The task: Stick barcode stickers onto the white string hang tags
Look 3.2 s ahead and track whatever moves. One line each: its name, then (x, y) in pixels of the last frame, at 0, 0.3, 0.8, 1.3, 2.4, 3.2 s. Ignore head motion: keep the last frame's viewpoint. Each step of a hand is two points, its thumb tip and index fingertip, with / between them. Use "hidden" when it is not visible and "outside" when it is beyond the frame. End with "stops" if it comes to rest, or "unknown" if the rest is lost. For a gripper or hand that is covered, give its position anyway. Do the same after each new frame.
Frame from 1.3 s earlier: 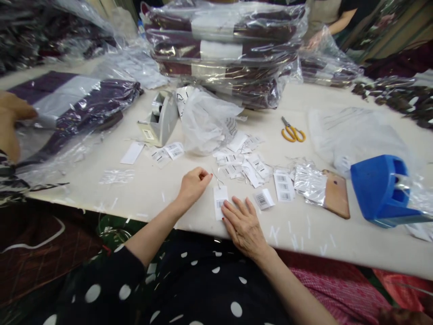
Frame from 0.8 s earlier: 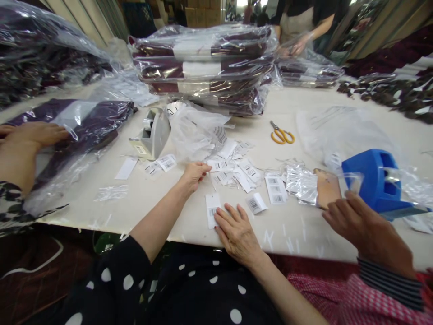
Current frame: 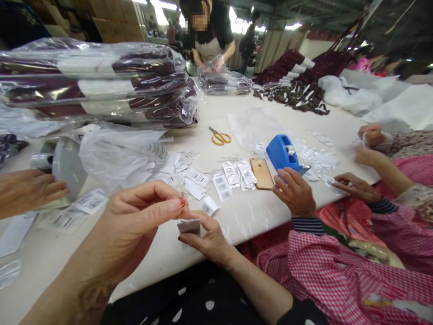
white string hang tag: (190, 227) (220, 219) (279, 182) (273, 186) stops
left hand: (185, 200)/(180, 207) (204, 165)/(198, 169) (221, 162)/(218, 161) (175, 201)/(177, 196) (178, 175)/(173, 162) (167, 181)/(170, 181)
right hand: (180, 241)/(183, 218) (214, 230)/(212, 225) (277, 184)/(283, 180) (207, 186)/(206, 183) (208, 174)/(204, 172) (209, 172)/(205, 170)

